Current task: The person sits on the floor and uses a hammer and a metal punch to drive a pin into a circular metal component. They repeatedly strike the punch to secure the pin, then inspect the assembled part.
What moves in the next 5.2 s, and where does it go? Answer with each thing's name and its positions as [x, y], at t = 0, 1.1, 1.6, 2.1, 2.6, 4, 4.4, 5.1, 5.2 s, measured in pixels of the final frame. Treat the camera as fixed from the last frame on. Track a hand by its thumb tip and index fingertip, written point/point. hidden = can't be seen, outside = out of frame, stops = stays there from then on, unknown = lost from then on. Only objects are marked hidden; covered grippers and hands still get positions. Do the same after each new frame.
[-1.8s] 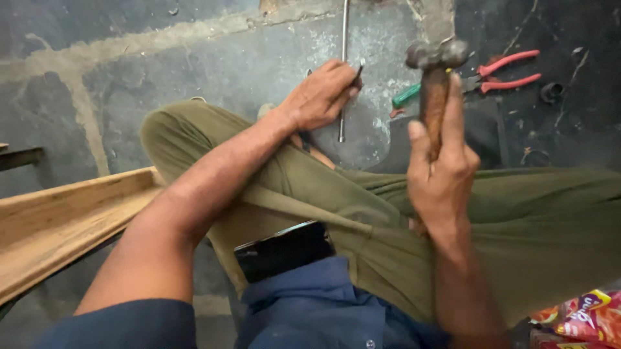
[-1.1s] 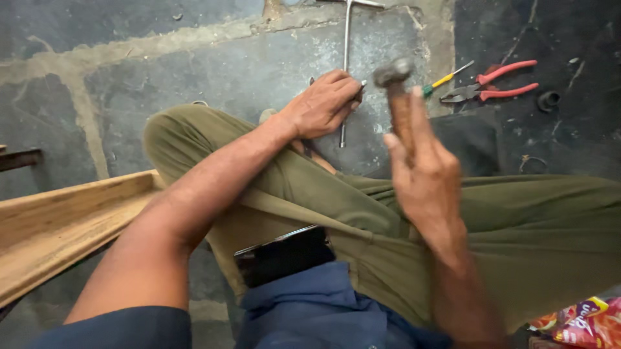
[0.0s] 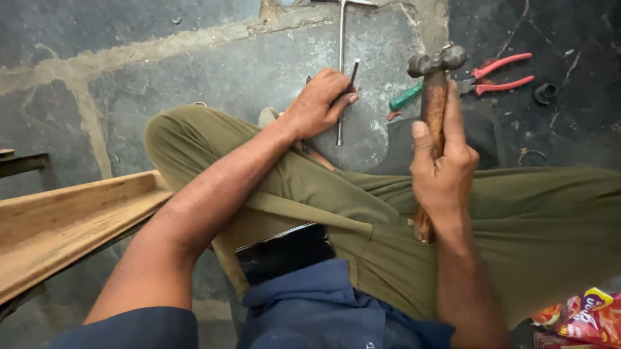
ball-peen hammer with wooden handle: [433, 121] [387, 123] [444, 115] [467, 112] [432, 122] [432, 118] stops
thin metal punch: [351, 80] [353, 91] [358, 92] [353, 85] [339, 89] [356, 58] [355, 66] [360, 79] [362, 82]
cylindrical metal component: [310, 83] [311, 87] [312, 86] [313, 85] [335, 83] [327, 72] [328, 74] [322, 74] [322, 75]
left hand: [353, 99]/[349, 91] [353, 111]/[349, 102] [354, 110]/[352, 100] [354, 103]/[348, 94] [334, 103]/[335, 73] [365, 69]/[372, 65] [366, 75]/[370, 69] [353, 89]/[372, 74] [349, 93]/[374, 77]
right hand: [419, 123]/[455, 84] [376, 130]/[401, 80] [419, 126]/[475, 85] [439, 130]/[498, 87] [430, 111]/[434, 87] [434, 100]/[434, 81] [437, 100]/[436, 83] [436, 100]/[439, 80] [433, 102]/[445, 76]

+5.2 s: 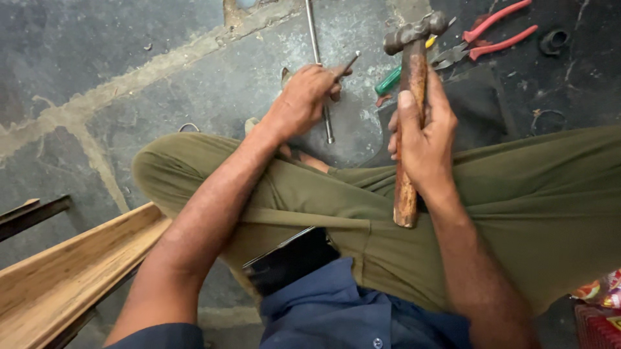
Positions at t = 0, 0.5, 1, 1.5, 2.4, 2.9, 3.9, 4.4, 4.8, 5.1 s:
ball-peen hammer with wooden handle: [411, 109] [398, 111] [532, 100] [398, 92] [391, 73] [388, 69] [390, 71] [389, 72] [389, 63] [389, 74]
thin metal punch: [342, 72] [341, 82] [342, 83] [304, 45] [304, 10] stops
cylindrical metal component: [289, 80] [289, 82] [287, 81] [306, 107] [283, 73] [237, 88] [299, 97] [296, 83] [316, 102] [293, 90]
left hand: [322, 92]/[344, 71] [323, 98]/[343, 81] [322, 102]/[341, 91] [306, 59]/[310, 40] [310, 105]/[282, 44] [273, 115]/[229, 52] [270, 64]/[299, 81] [316, 95]/[285, 70] [331, 119]/[302, 73] [292, 100]/[283, 59]
right hand: [402, 94]/[416, 60] [384, 121]/[407, 75] [432, 117]/[439, 79] [388, 91]/[409, 48] [358, 84]/[377, 44] [342, 95]/[352, 56] [344, 98]/[352, 58] [348, 97]/[357, 56] [354, 106]/[357, 56] [339, 99]/[349, 57]

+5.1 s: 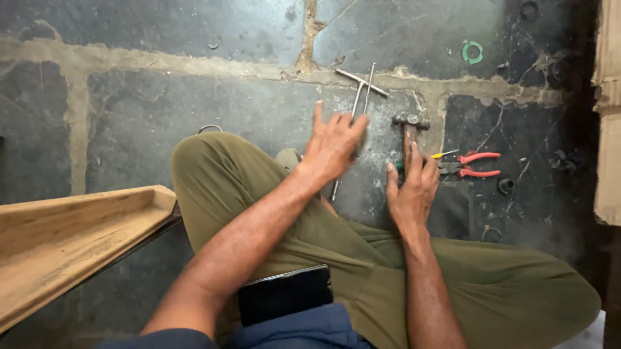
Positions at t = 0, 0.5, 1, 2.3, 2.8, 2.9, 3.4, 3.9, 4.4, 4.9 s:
thin metal punch: [368, 93] [367, 91] [415, 144] [404, 173] [413, 167] [404, 169] [390, 159] [381, 158] [379, 154] [373, 148]
cylindrical metal component: [355, 145] [359, 143] [363, 141] [389, 139] [359, 147] [355, 148] [362, 149] [379, 148] [379, 153] hidden
left hand: [347, 152]/[362, 121] [337, 156]/[341, 127] [371, 168]/[362, 126] [403, 155]/[397, 122] [355, 160]/[370, 130] [352, 166]/[365, 133] [370, 171]/[366, 130] [389, 142]/[389, 132] [389, 148]/[391, 141] [384, 160]/[389, 146]
right hand: [389, 167]/[414, 143] [358, 113]/[360, 94] [405, 163]/[418, 139] [425, 163]/[413, 156] [420, 159]/[420, 151] [413, 159]/[412, 151] [413, 157]/[413, 156] [410, 161]/[413, 157] [403, 159]/[402, 153] [397, 154]/[406, 147]

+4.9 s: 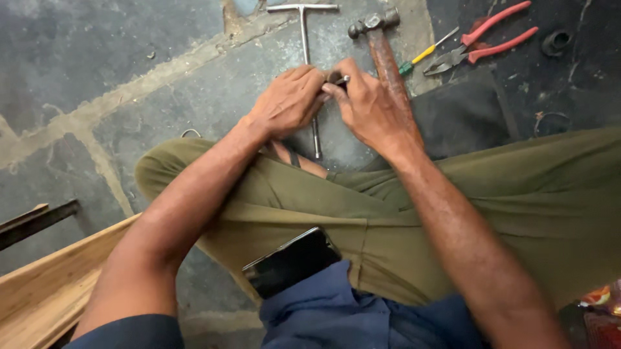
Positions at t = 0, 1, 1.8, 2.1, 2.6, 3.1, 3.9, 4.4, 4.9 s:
ball-peen hammer with wooden handle: [389, 72] [395, 76] [366, 111] [369, 105] [370, 108] [369, 103] [375, 98] [361, 108] [355, 107]
thin metal punch: [335, 82] [324, 68] [318, 75] [319, 76] [317, 77] [312, 76] [313, 74] [314, 75] [310, 82]
left hand: [327, 98]/[326, 79] [322, 86]/[321, 79] [321, 87]/[317, 77] [316, 87]/[315, 79] [316, 89]/[313, 81] [306, 90]/[311, 81] [312, 85]/[312, 76] [314, 88]/[311, 82] [308, 96]/[312, 86]
right hand: [328, 87]/[336, 73] [386, 52]/[399, 30] [353, 122]/[373, 75] [348, 118]/[371, 63] [346, 122]/[368, 69] [347, 117]/[370, 67] [355, 116]/[379, 65] [343, 120]/[360, 68] [342, 121]/[347, 67]

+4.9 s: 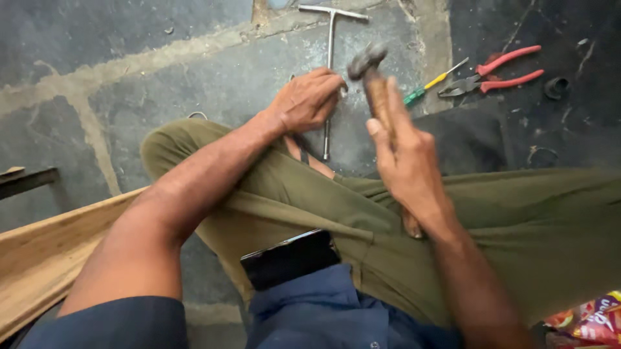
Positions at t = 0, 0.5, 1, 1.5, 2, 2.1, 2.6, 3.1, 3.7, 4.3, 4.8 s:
ball-peen hammer with wooden handle: [382, 116] [413, 115] [415, 119] [387, 122] [383, 125] [401, 119] [390, 121] [501, 161] [414, 114] [416, 118] [411, 114]
thin metal punch: [341, 85] [334, 72] [344, 83] [345, 87] [342, 87] [334, 69] [340, 77] [339, 77] [335, 71] [340, 81] [339, 75]
left hand: [336, 98]/[341, 90] [338, 81]/[342, 76] [346, 93]/[348, 84] [348, 95]/[341, 88] [339, 94]/[339, 87] [331, 82]/[335, 70] [341, 87]/[338, 79] [341, 86]/[337, 80] [336, 81]/[335, 76] [342, 89]/[340, 81] [339, 88]/[338, 80]
right hand: [377, 128]/[393, 77] [399, 119]/[428, 77] [401, 126]/[432, 85] [378, 132]/[405, 84] [377, 134]/[403, 93] [389, 131]/[421, 88] [379, 135]/[409, 93] [418, 163]/[466, 109] [401, 125]/[438, 86] [391, 138]/[432, 101] [397, 123]/[435, 83]

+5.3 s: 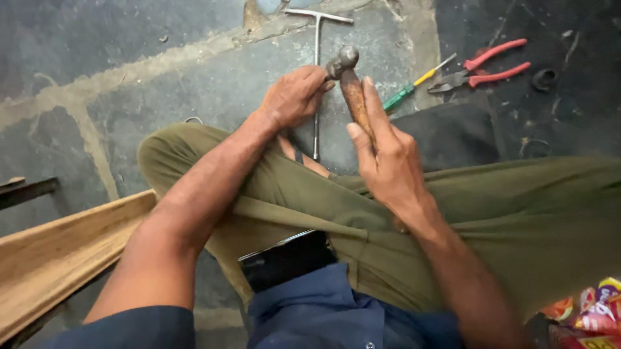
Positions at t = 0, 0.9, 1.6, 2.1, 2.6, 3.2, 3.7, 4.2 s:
ball-peen hammer with wooden handle: [361, 114] [370, 115] [375, 114] [394, 109] [449, 97] [389, 119] [412, 112] [410, 115]
right hand: [353, 127]/[374, 79] [359, 121]/[381, 72] [367, 120]/[389, 76] [383, 116]/[409, 70] [431, 123]/[478, 67] [378, 112]/[396, 71] [405, 102]/[423, 61] [402, 111]/[424, 67]

